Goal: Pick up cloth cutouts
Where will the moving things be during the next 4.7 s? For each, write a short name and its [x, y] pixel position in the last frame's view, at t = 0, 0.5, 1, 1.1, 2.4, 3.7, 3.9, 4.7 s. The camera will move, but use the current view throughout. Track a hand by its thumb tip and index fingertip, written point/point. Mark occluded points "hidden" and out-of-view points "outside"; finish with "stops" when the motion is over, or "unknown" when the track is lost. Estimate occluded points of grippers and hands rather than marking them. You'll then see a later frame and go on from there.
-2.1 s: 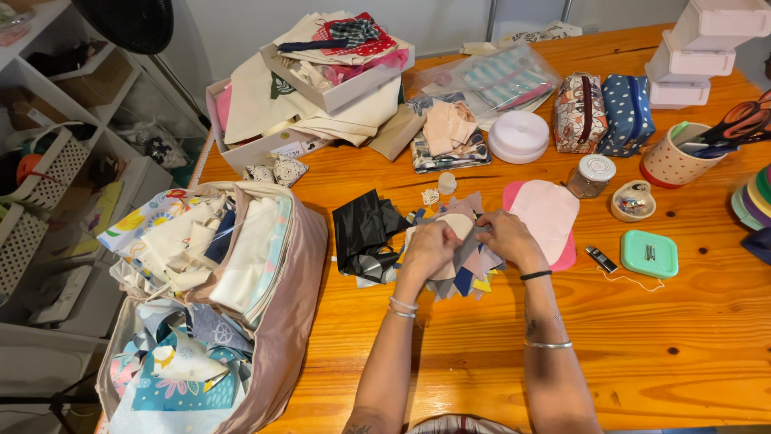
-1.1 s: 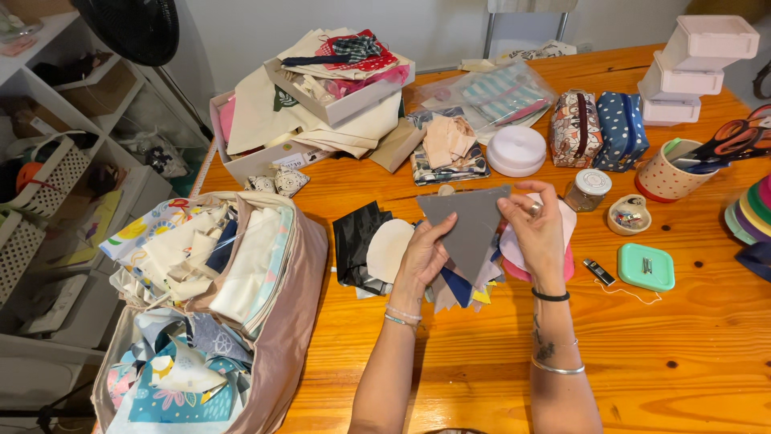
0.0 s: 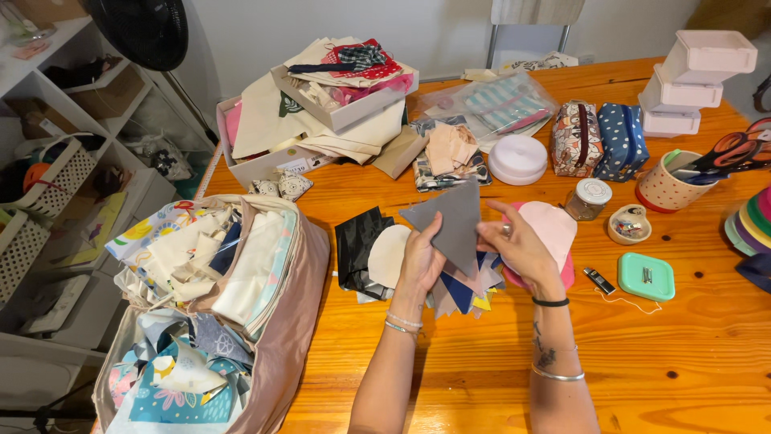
dark grey cloth triangle: [452, 222] [458, 254] [453, 247] [453, 249] [492, 219] [547, 250] stops
navy cloth triangle: [459, 289] [459, 289] [459, 289] [459, 289] [456, 265] [403, 237] [402, 248] [423, 345]
left hand: [440, 214]/[444, 205] [449, 233]/[443, 215] [444, 278]/[460, 261] [445, 278]/[460, 259] [444, 264]/[441, 257] [389, 246]/[384, 222] [399, 255]/[394, 234] [414, 338]/[401, 310]
right hand: [478, 227]/[489, 201] [466, 254]/[473, 226] [466, 257]/[478, 229] [465, 259]/[480, 231] [497, 251]/[508, 223] [445, 278]/[466, 242] [446, 277]/[465, 245] [453, 264]/[459, 250]

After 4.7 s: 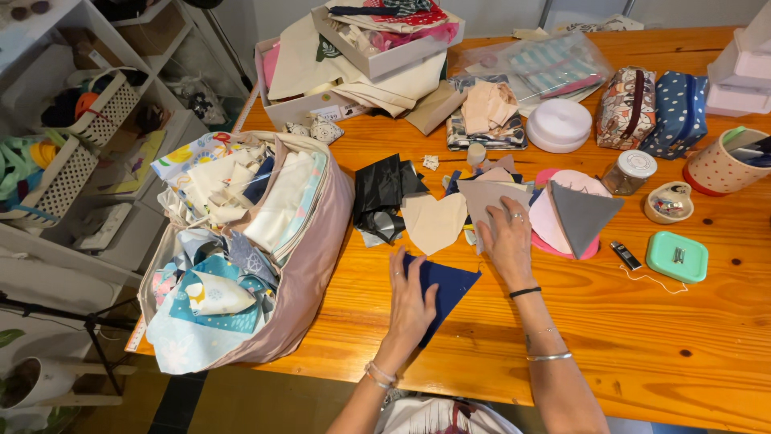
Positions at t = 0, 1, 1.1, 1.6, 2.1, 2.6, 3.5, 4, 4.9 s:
mauve cloth triangle: [488, 203] [494, 204] [494, 205] [522, 200] [495, 208] [515, 229] [510, 238] [453, 229] [506, 267]
mauve cloth triangle: hidden hidden hidden hidden hidden hidden [531, 230] [575, 285] [582, 288]
left hand: [434, 283]/[424, 255] [459, 220]/[470, 204] [458, 221]/[458, 204] [471, 208]/[448, 196] [468, 195]/[453, 198] [498, 213]/[498, 205] [478, 206]/[489, 209] [453, 196]/[464, 190] [483, 236]/[479, 236]
right hand: [480, 220]/[488, 207] [493, 224]/[501, 206] [494, 220]/[496, 217] [523, 210]/[520, 204] [484, 234]/[463, 217] [514, 209]/[522, 190] [533, 222]/[532, 219] [588, 219]/[580, 220] [585, 238]/[588, 234]

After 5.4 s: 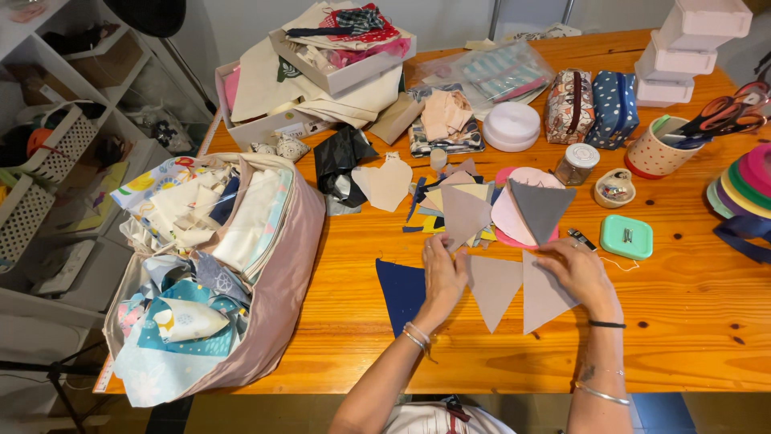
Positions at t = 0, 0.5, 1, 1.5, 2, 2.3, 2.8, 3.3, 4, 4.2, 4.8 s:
navy cloth triangle: [402, 289] [402, 289] [402, 289] [402, 289] [402, 289] [388, 292] [348, 276] [361, 278] stops
mauve cloth triangle: [464, 213] [459, 213] [463, 206] [455, 225] [455, 246] [453, 247] [429, 297] [427, 302] [419, 314] stops
pale yellow cloth triangle: [472, 193] [472, 193] [472, 193] [472, 193] [472, 193] [472, 193] [472, 193] [472, 193] [463, 207] [448, 201] [456, 207]
left hand: [463, 252]/[449, 236] [452, 207]/[437, 204] [458, 209]/[451, 210] [454, 234]/[444, 209] [447, 238]/[434, 234] [409, 280]/[402, 270] [400, 259]/[397, 255] [438, 311]/[443, 296] [459, 228]/[464, 214] [476, 217]/[462, 207] [464, 231]/[464, 230]
right hand: [538, 258]/[538, 250] [466, 231]/[462, 224] [476, 225]/[472, 216] [476, 224]/[484, 211] [466, 236]/[474, 231] [465, 233]/[474, 228] [429, 282]/[441, 257] [505, 302]/[514, 272] [482, 216]/[487, 203] [483, 205]/[484, 193] [468, 211]/[467, 203]

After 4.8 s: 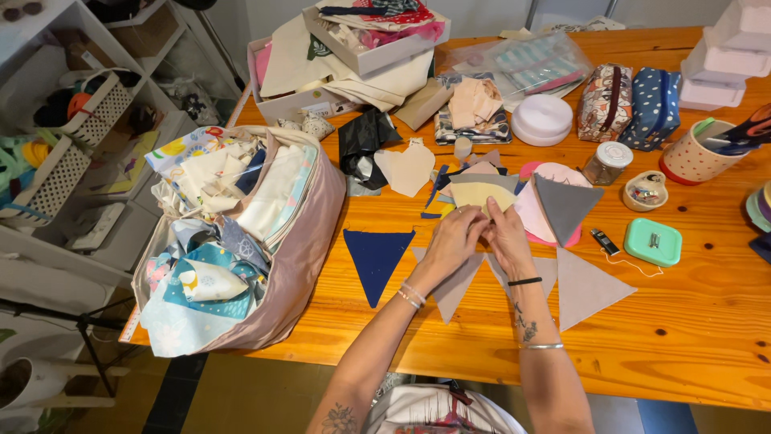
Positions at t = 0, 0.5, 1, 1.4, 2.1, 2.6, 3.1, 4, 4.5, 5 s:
navy cloth triangle: [377, 259] [370, 249] [375, 237] [386, 223] stops
pale yellow cloth triangle: [482, 197] [424, 244] [434, 259] [405, 284] [375, 284] stops
taupe grey cloth triangle: [488, 181] [488, 181] [488, 181] [488, 181] [474, 201] [480, 192] [478, 208] [472, 213] [473, 213] [560, 227]
left hand: [489, 222]/[488, 221] [384, 233]/[395, 239] [406, 254]/[405, 227] [400, 258]/[403, 240] [457, 230]/[467, 222] [468, 195]/[481, 203] [498, 215]/[484, 192] [497, 232]/[483, 219] [486, 227]/[479, 217] [522, 278]/[516, 255]
right hand: [493, 202]/[493, 194] [434, 238]/[431, 227] [446, 254]/[442, 237] [409, 273]/[407, 262] [479, 222]/[486, 205] [493, 210]/[488, 205] [510, 201]/[510, 200] [490, 213]/[499, 208] [485, 217]/[491, 211] [590, 207]/[601, 208]

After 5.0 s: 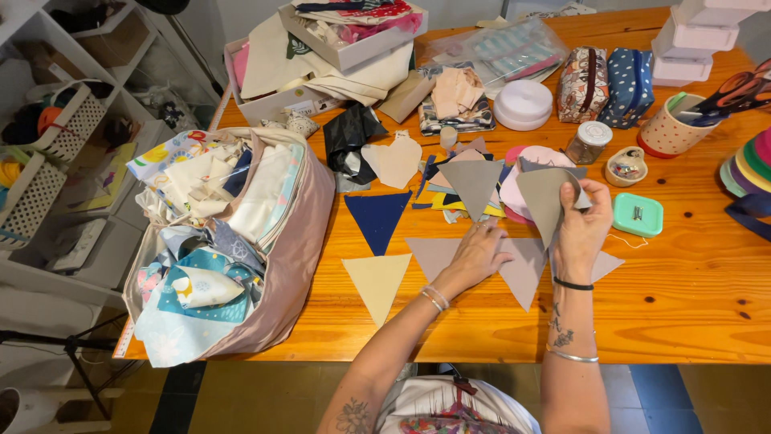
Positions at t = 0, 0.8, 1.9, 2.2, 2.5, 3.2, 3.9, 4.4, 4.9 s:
taupe grey cloth triangle: [548, 199] [606, 224] [599, 229] [542, 205] [507, 195] [483, 177] [479, 163] [472, 169] [471, 164]
left hand: [514, 258]/[507, 236] [517, 246]/[517, 239] [585, 274]/[579, 265] [474, 185]/[474, 171] [458, 173]/[448, 157] [446, 151]/[449, 154] [457, 154]/[458, 155] [447, 154]/[448, 157] [450, 152]/[452, 154]
right hand: [575, 182]/[585, 182] [626, 212]/[630, 209] [618, 213]/[620, 210] [563, 189]/[558, 183] [526, 182]/[519, 177] [493, 161]/[495, 155] [459, 177]/[469, 170] [473, 167]/[475, 169] [461, 164]/[459, 163]

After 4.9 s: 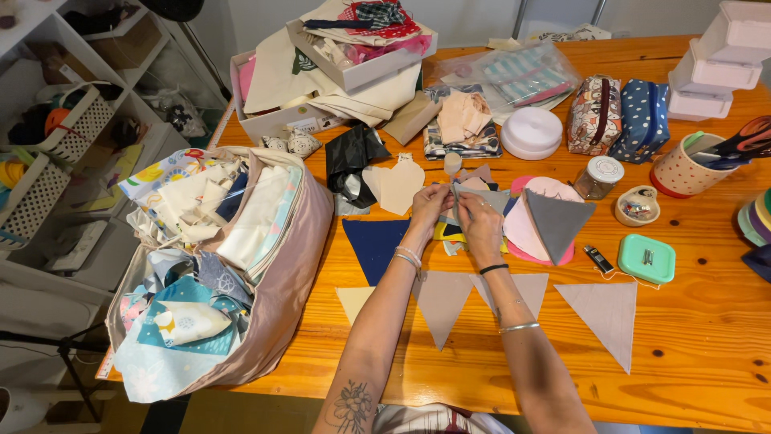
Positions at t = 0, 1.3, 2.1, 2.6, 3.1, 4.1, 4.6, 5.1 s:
taupe grey cloth triangle: [470, 203] [472, 210] [477, 241] [460, 290] [442, 316] [488, 290] [491, 308] [475, 321]
left hand: [450, 186]/[452, 187] [482, 199]/[469, 205] [454, 231]/[453, 213] [439, 265]/[444, 259] [436, 285]/[437, 278] [461, 277]/[459, 265] [459, 291]/[454, 273] [450, 287]/[448, 281]
right hand: [459, 202]/[458, 201] [488, 186]/[498, 173] [507, 224]/[509, 205] [490, 278]/[479, 261] [464, 313]/[456, 290] [526, 272]/[533, 278] [531, 293]/[543, 283] [521, 299]/[521, 288]

